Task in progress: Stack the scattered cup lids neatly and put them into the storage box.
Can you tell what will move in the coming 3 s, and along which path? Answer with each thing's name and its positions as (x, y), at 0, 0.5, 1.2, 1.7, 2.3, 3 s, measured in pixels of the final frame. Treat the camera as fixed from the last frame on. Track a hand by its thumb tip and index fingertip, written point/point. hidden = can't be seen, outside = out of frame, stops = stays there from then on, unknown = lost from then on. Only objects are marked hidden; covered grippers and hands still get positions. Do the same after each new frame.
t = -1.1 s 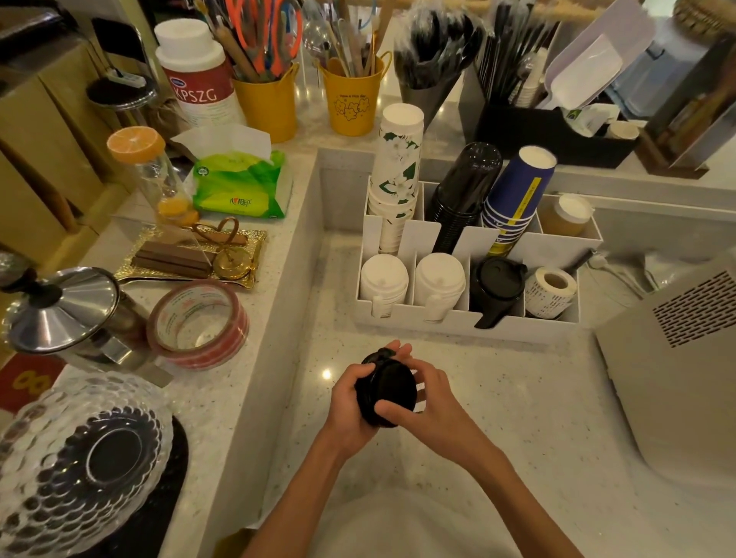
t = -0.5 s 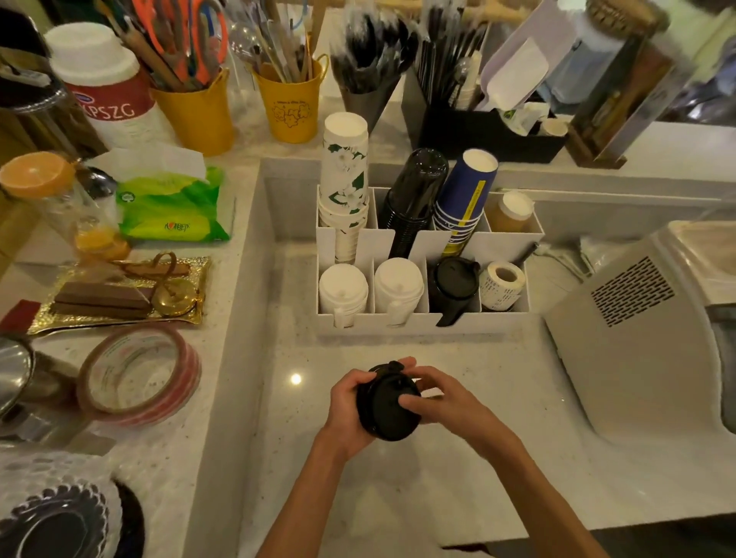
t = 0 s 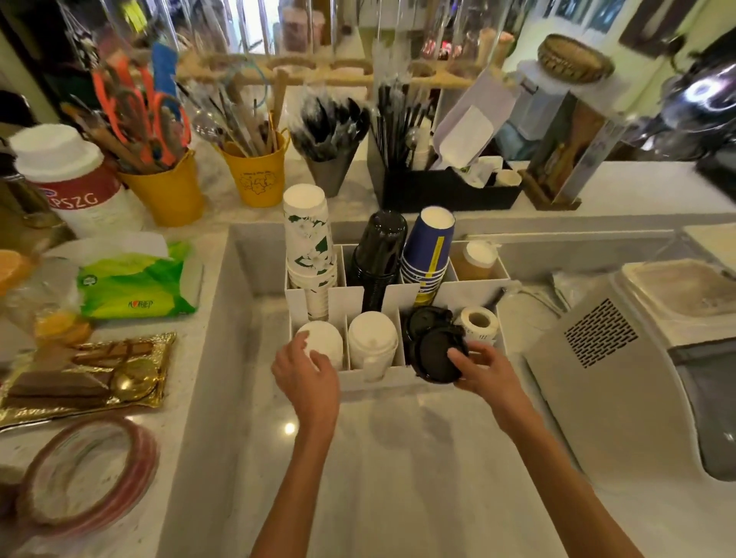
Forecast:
stack of black cup lids: (438, 353) (433, 321) (431, 325) (425, 328) (428, 323) (428, 323)
left hand: (317, 354)/(308, 336) (299, 339)/(289, 329) (302, 342)/(290, 332) (303, 344)/(290, 334) (294, 338)/(287, 330) (291, 369)/(295, 365)
right hand: (447, 349)/(457, 342) (442, 318)/(449, 329) (432, 324)/(460, 304) (429, 352)/(412, 306) (437, 331)/(442, 288) (503, 338)/(495, 330)

